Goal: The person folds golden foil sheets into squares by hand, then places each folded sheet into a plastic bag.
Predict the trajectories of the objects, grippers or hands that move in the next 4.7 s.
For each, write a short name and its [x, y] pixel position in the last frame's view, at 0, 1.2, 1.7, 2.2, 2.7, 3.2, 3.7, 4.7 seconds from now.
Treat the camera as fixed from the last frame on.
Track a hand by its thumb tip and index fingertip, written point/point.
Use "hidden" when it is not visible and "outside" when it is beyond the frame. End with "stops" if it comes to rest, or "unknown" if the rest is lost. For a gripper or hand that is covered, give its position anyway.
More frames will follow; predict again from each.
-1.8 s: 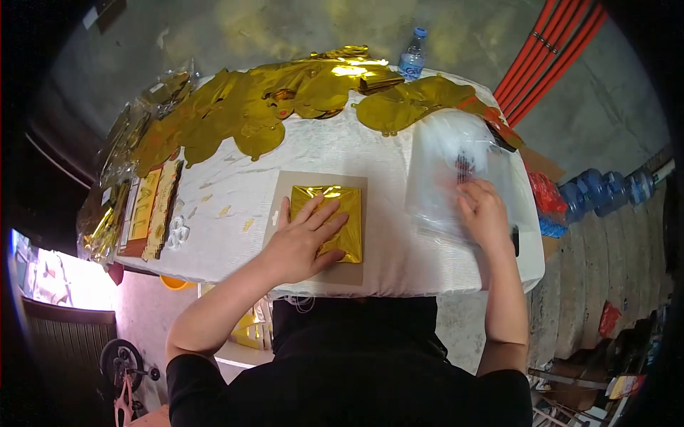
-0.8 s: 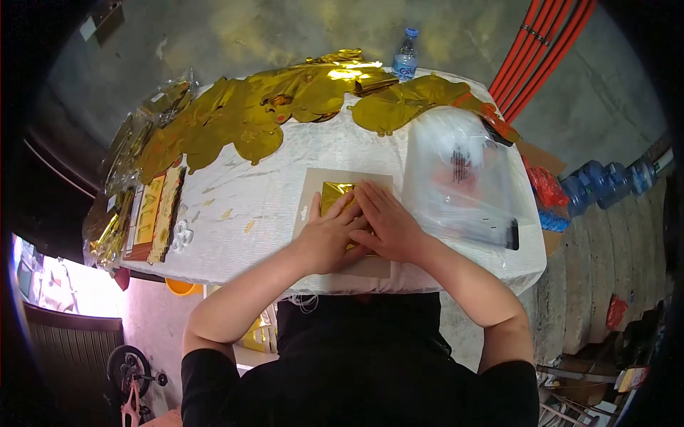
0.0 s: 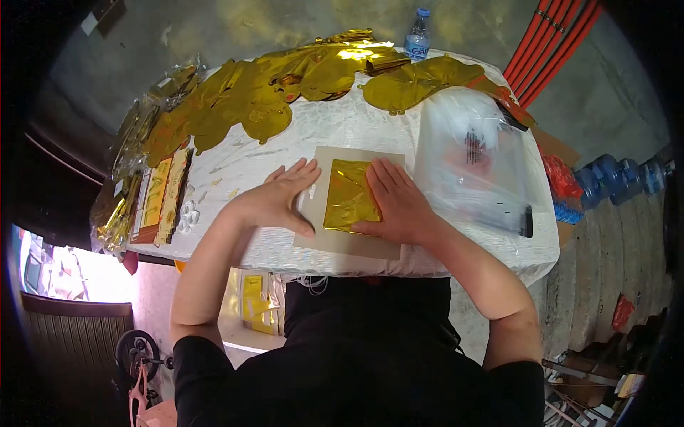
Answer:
folded gold foil on backing card: [357, 197] [357, 197] [357, 197] [357, 197] [357, 197] [357, 197] [357, 197] [338, 198]
clear plastic bag with printed warning: [473, 162] [478, 167] [474, 159] [303, 157] [237, 190] [242, 194] [238, 196] [244, 193]
left hand: [309, 234]/[316, 169] [445, 168]/[435, 167] [427, 153]/[423, 156] [241, 174]/[247, 166] [233, 236]/[240, 224] [304, 192]/[305, 185] [283, 193]/[279, 194] [274, 189]/[272, 185]
right hand: [356, 225]/[372, 167] [355, 226]/[360, 185] [356, 226]/[367, 170] [357, 226]/[371, 168] [357, 227]/[372, 166] [358, 225]/[371, 165] [337, 227]/[348, 167] [335, 227]/[347, 167]

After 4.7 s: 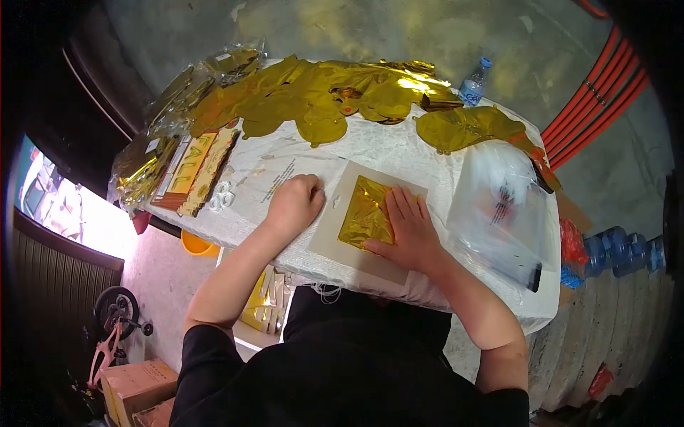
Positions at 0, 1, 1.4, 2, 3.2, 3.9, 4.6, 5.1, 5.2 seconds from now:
folded gold foil on backing card: [374, 218] [374, 217] [374, 218] [373, 219] [360, 215] [330, 206] [355, 202] stops
clear plastic bag with printed warning: [289, 190] [302, 204] [302, 204] [314, 200] [336, 204] [325, 202] [357, 201] stops
left hand: [320, 194]/[317, 190] [347, 202]/[339, 200] [343, 201]/[334, 200] [352, 208]/[345, 203] [355, 217]/[352, 208] [357, 229]/[351, 202] [352, 251]/[364, 231] [364, 276]/[373, 256] [363, 276]/[373, 256]

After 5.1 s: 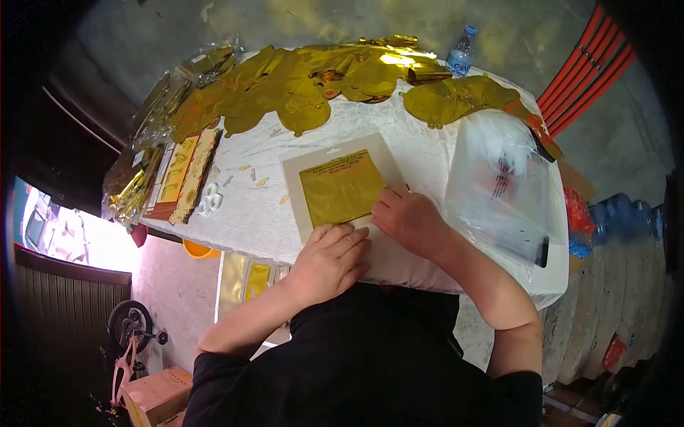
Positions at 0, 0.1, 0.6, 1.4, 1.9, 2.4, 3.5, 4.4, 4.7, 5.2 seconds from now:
folded gold foil on backing card: [343, 190] [342, 189] [337, 180] [344, 174] [341, 176] [340, 176] stops
clear plastic bag with printed warning: [343, 190] [342, 189] [337, 180] [346, 175] [343, 177] [342, 176] [337, 178] stops
left hand: [361, 266]/[368, 244] [360, 266]/[368, 244] [358, 267]/[367, 245] [371, 204]/[369, 192] [367, 200]/[363, 195] [364, 189]/[360, 187] [367, 200]/[363, 195] [366, 192]/[375, 178] [368, 191]/[375, 180] [364, 188]/[372, 176]
right hand: [380, 221]/[385, 215] [380, 220]/[384, 216] [381, 212]/[379, 210] [503, 158]/[506, 156] [513, 168]/[516, 166] [413, 226]/[419, 226] [395, 201]/[400, 203] [393, 193]/[398, 193] [393, 192]/[397, 192] [386, 216]/[387, 181]

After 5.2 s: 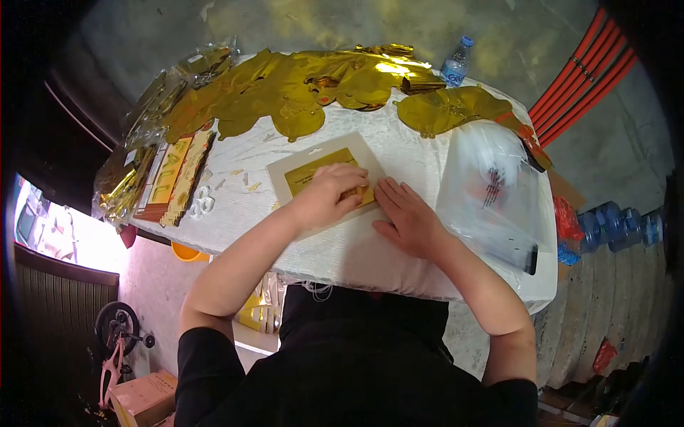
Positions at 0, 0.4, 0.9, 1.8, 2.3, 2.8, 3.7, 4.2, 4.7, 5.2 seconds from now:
left hand: [356, 196]/[365, 184] [305, 192]/[310, 174] [318, 193]/[321, 169] [318, 193]/[323, 170] [318, 191]/[321, 168] [320, 191]/[323, 166] [346, 207]/[360, 183] [355, 211]/[368, 187] stops
right hand: [378, 223]/[379, 189] [378, 225]/[378, 188] [380, 224]/[378, 188] [371, 235]/[364, 211] [350, 239]/[350, 206] [352, 252]/[355, 210] [390, 207]/[388, 194] [393, 210]/[389, 200] [336, 247]/[337, 237] [329, 250]/[325, 243]

